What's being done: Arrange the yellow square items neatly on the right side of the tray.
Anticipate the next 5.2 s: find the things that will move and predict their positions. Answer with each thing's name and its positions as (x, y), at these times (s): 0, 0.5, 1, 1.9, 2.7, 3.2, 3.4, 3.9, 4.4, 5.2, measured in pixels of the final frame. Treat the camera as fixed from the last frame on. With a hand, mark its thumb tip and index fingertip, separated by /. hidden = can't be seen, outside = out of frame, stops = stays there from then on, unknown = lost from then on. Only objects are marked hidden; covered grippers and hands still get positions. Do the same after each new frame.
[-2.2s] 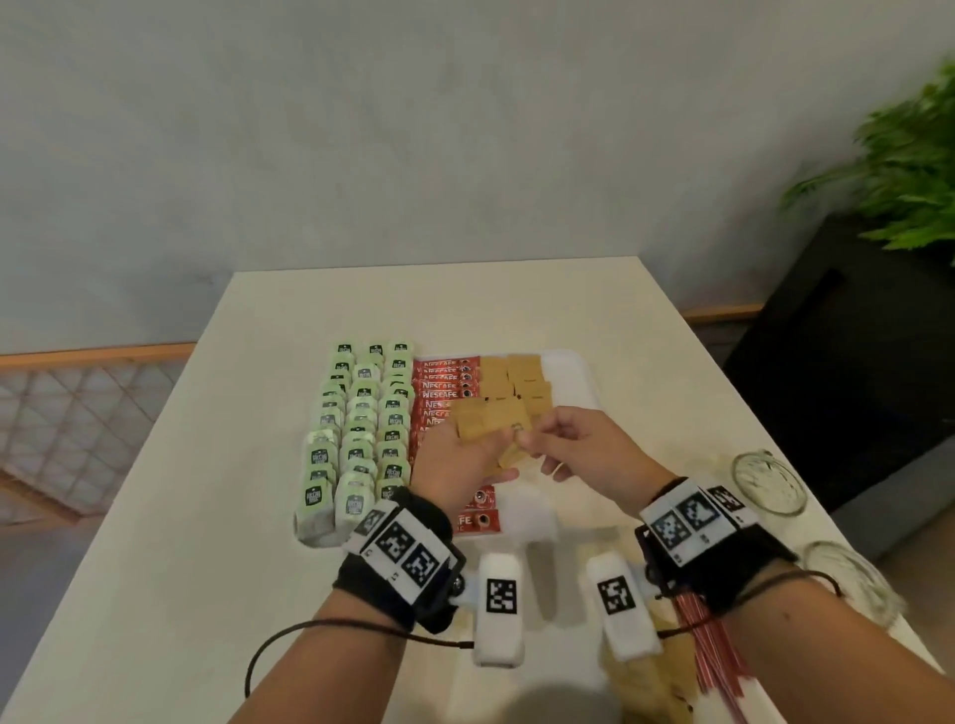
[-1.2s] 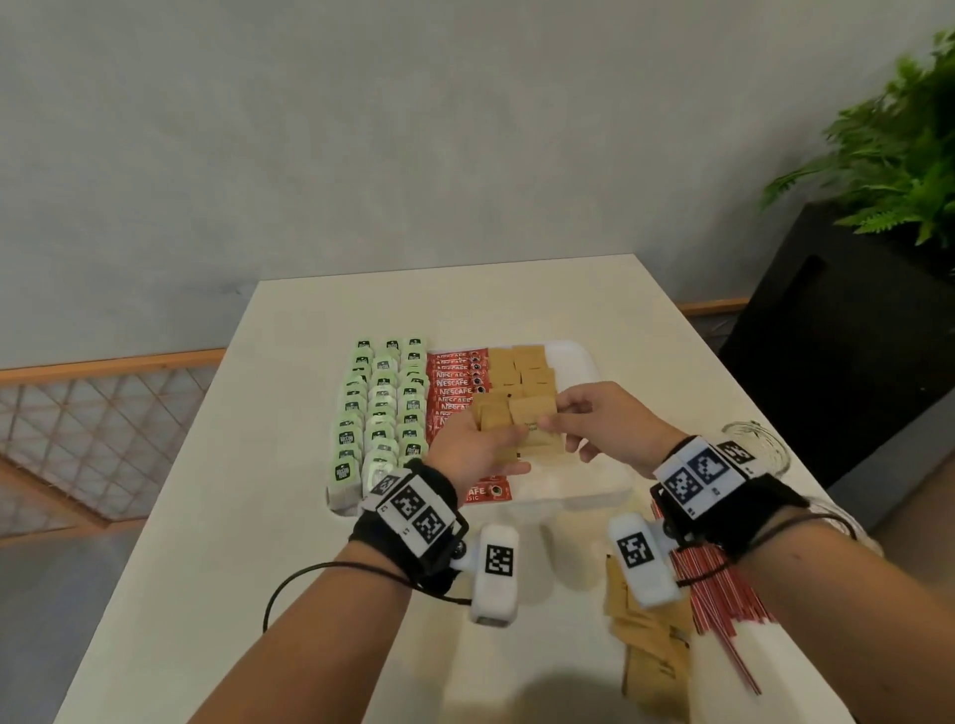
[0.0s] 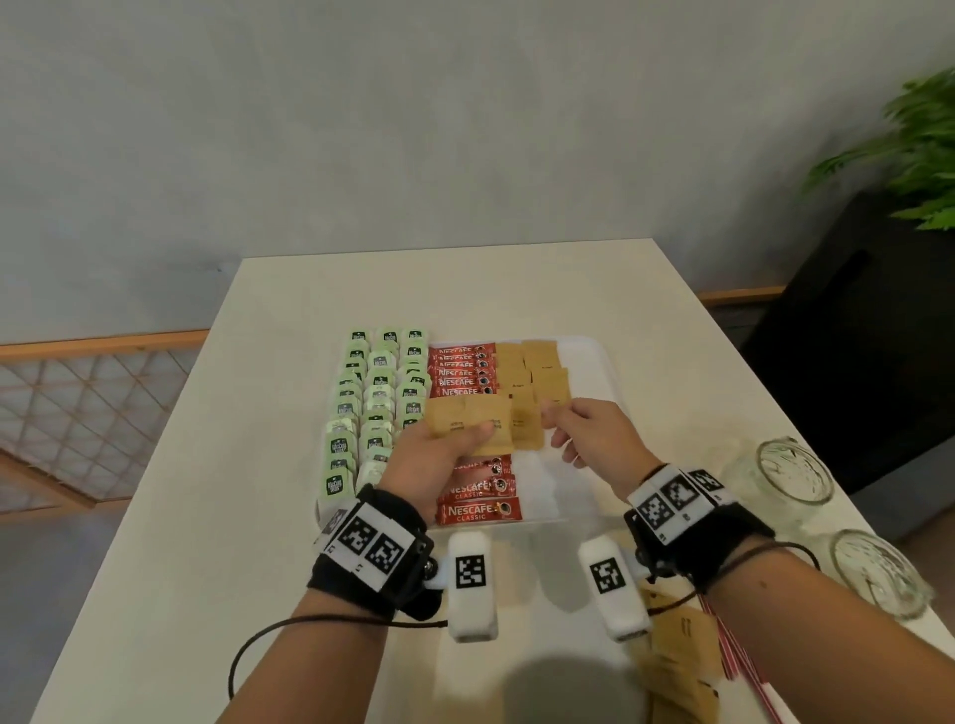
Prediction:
bunch of yellow square packets: (469, 421) (478, 406) (533, 442) (460, 399) (525, 416) (537, 426) (536, 412) (528, 447) (539, 451) (537, 453)
stack of yellow square packets: (682, 652) (682, 652) (682, 652) (682, 652) (682, 652) (682, 652) (682, 652) (682, 652) (682, 652) (665, 640)
left hand: (490, 425)/(485, 412) (505, 413)/(512, 408) (566, 468)/(553, 474) (463, 391)/(474, 387) (497, 412)/(504, 422) (547, 429)/(529, 439) (519, 418)/(511, 420) (510, 439)/(504, 419) (533, 448)/(525, 425) (662, 673)/(655, 570)
right hand: (545, 403)/(546, 428) (587, 416)/(581, 423) (568, 457)/(565, 411) (574, 421)/(586, 433) (520, 426)/(528, 428) (552, 418)/(564, 420) (553, 408)/(565, 420) (536, 441)/(558, 450) (559, 436)/(578, 422) (691, 667)/(677, 594)

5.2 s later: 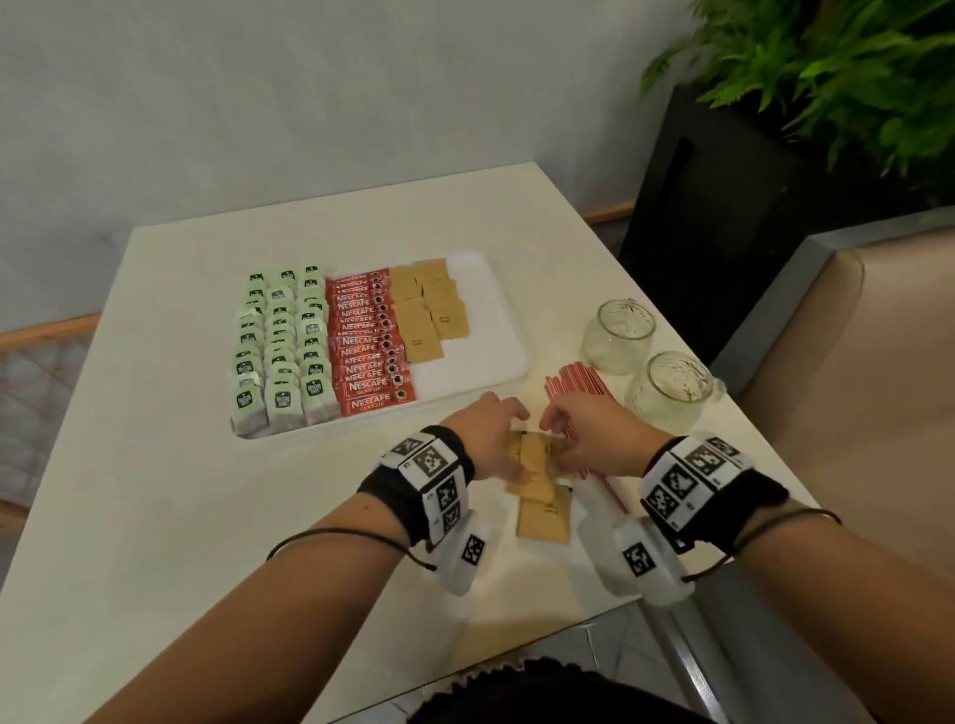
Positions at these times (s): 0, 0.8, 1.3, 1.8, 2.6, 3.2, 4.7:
stack of yellow square packets: (534, 463) (560, 454) (598, 459) (569, 455) (502, 460) (466, 438) (422, 358)
yellow square packet: (543, 517) (543, 517) (543, 517) (543, 517) (546, 524) (527, 478) (487, 317)
left hand: (528, 482)/(526, 416) (537, 472)/(536, 423) (538, 505)/(527, 436) (542, 461)/(536, 430) (532, 473)/(541, 458) (494, 449)/(493, 451) (431, 368)/(431, 367)
right hand: (550, 475)/(540, 428) (564, 445)/(577, 437) (597, 447)/(590, 445) (579, 448)/(573, 443) (550, 522)/(537, 450) (522, 505)/(523, 446) (474, 325)/(473, 333)

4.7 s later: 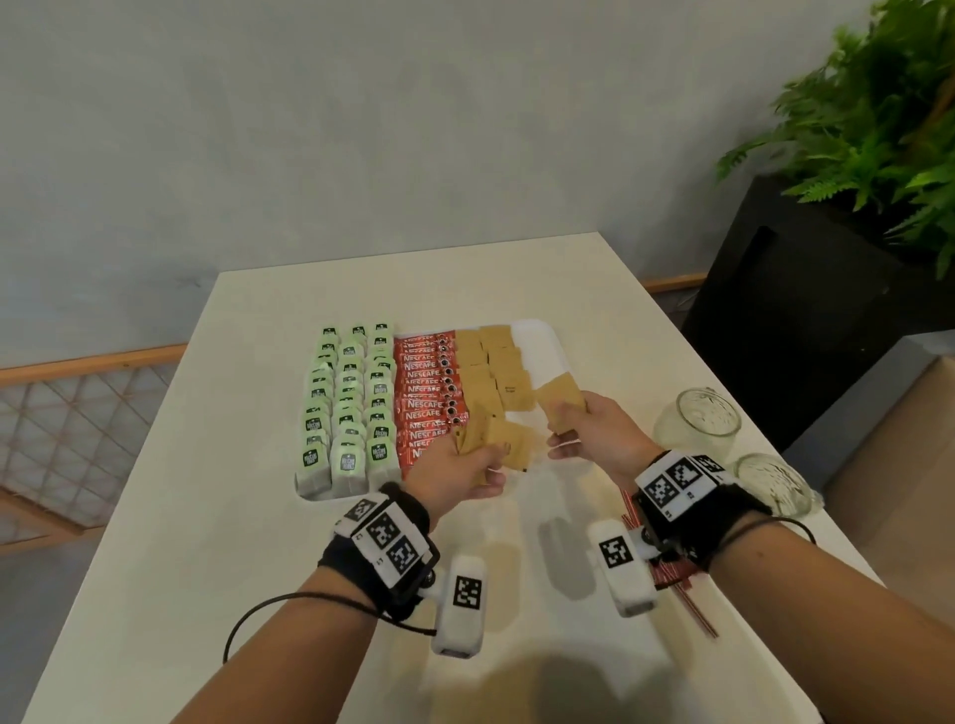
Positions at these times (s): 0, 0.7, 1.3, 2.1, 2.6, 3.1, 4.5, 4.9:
stack of yellow square packets: (497, 439) (448, 386) (464, 393) (438, 419) (463, 416) (479, 415) (468, 423) (463, 428)
yellow square packet: (560, 396) (523, 410) hidden hidden hidden hidden hidden hidden
left hand: (506, 450)/(505, 449) (454, 399)/(457, 400) (477, 405)/(479, 409) (444, 420)/(457, 409) (489, 423)/(493, 417) (504, 407)/(510, 416) (481, 437)/(486, 414) (498, 446)/(499, 428)
right hand: (551, 407)/(547, 414) (528, 402)/(543, 405) (506, 409)/(513, 412) (504, 416)/(523, 424) (499, 421)/(499, 420) (517, 409)/(525, 414) (510, 413)/(527, 416) (508, 424)/(530, 423)

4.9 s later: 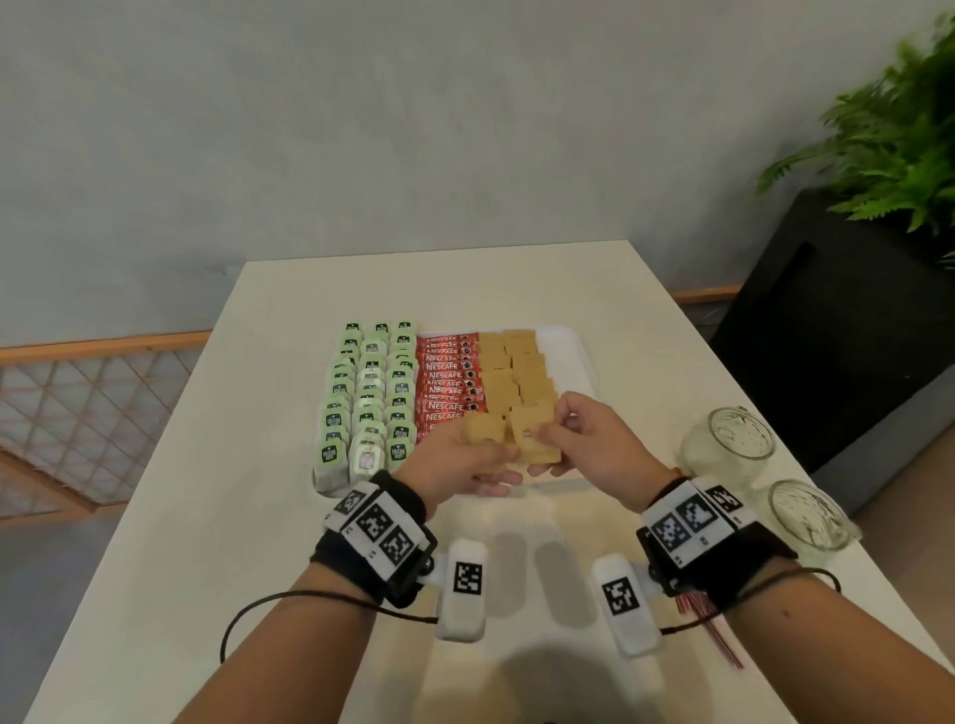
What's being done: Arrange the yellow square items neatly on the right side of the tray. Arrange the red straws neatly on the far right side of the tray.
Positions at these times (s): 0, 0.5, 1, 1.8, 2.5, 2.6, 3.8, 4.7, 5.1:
stack of yellow square packets: (486, 430) (512, 444) (450, 404) (500, 406) (521, 455) stops
bundle of red straws: (694, 605) (694, 605) (694, 605) (694, 605) (694, 605) (694, 605) (726, 564) (684, 578) (644, 572)
pile of red straws: hidden hidden hidden hidden hidden hidden (731, 607) (684, 587) (640, 583)
left hand: (520, 451)/(522, 432) (535, 467)/(541, 437) (461, 386)/(473, 384) (504, 411)/(495, 394) (523, 454)/(526, 429) (524, 458)/(524, 435) (692, 567)/(651, 557) (620, 558)/(614, 518) (600, 556)/(591, 527)
right hand: (531, 429)/(554, 429) (529, 437)/(528, 400) (540, 435)/(548, 426) (520, 414)/(526, 423) (570, 419)/(570, 425) (565, 424)/(568, 427) (657, 494)/(671, 522) (666, 533)/(665, 517) (620, 562)/(617, 537)

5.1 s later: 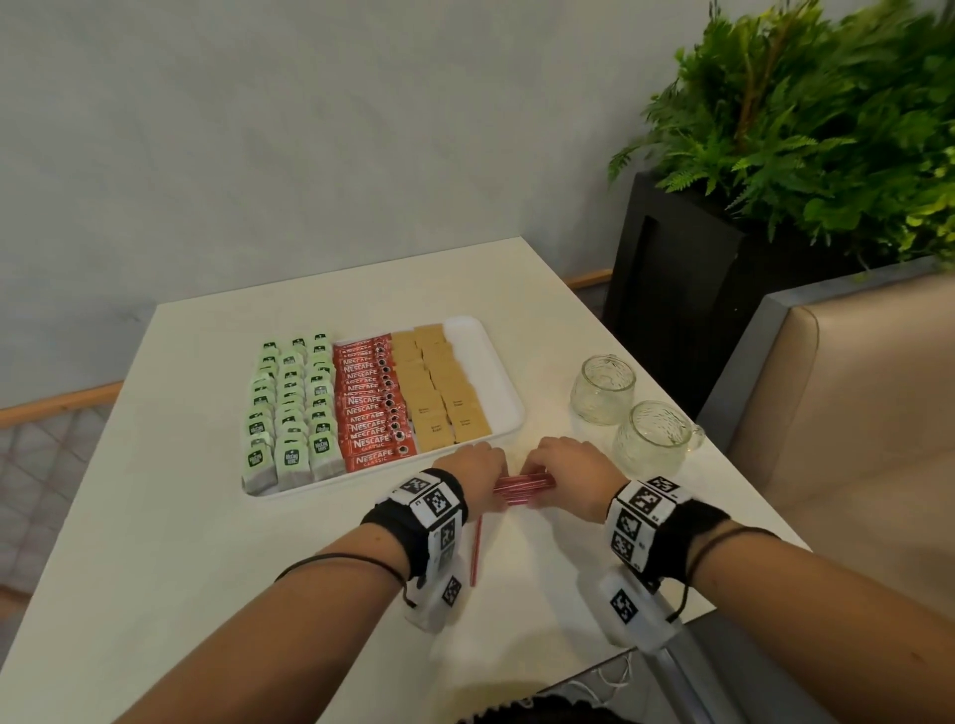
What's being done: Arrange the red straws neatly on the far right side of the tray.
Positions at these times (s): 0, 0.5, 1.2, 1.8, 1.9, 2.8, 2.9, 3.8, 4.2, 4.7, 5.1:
bundle of red straws: (522, 487) (514, 479) (514, 470) (515, 424) (508, 394) (463, 391) (466, 391) (511, 425) (504, 427) (500, 394) (489, 395)
pile of red straws: (522, 497) (529, 515) stops
left hand: (508, 497)/(500, 476) (497, 474)/(495, 462) (493, 468)/(496, 456) (520, 438)/(509, 441) (513, 421)/(508, 428) (492, 394)/(492, 404) (497, 397)/(498, 408) (530, 442)/(524, 450) (502, 433)/(496, 398) (440, 394)/(446, 390) (466, 348)/(465, 366)
right hand: (524, 498)/(522, 479) (521, 484)/(523, 471) (520, 482)/(522, 467) (527, 415)/(509, 396) (531, 394)/(509, 319) (471, 469)/(479, 341) (471, 479)/(473, 349) (515, 376)/(494, 382) (500, 385)/(513, 430) (533, 356)/(557, 401) (503, 358)/(541, 392)

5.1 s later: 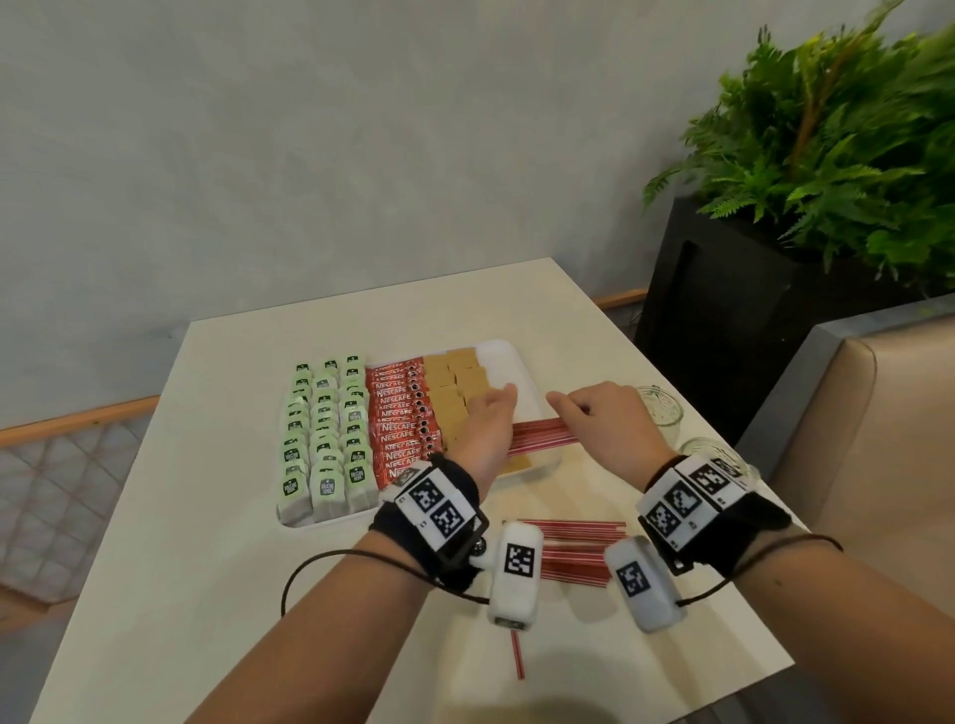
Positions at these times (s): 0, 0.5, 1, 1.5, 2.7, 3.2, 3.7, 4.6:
bundle of red straws: (540, 434) (558, 447) (570, 470) (547, 457) (463, 441) (494, 356) (506, 361) (509, 376)
left hand: (511, 381)/(506, 397) (587, 475)/(562, 486) (603, 477)/(583, 488) (573, 441)/(574, 455) (491, 449)/(471, 446) (513, 362)/(507, 370) (504, 371)/(495, 351) (523, 399)/(501, 354)
right hand: (550, 392)/(592, 430) (567, 348)/(546, 380) (600, 377)/(550, 385) (566, 542)/(545, 404) (467, 379)/(472, 415) (476, 331)/(491, 357) (490, 345)/(506, 347) (512, 366)/(496, 353)

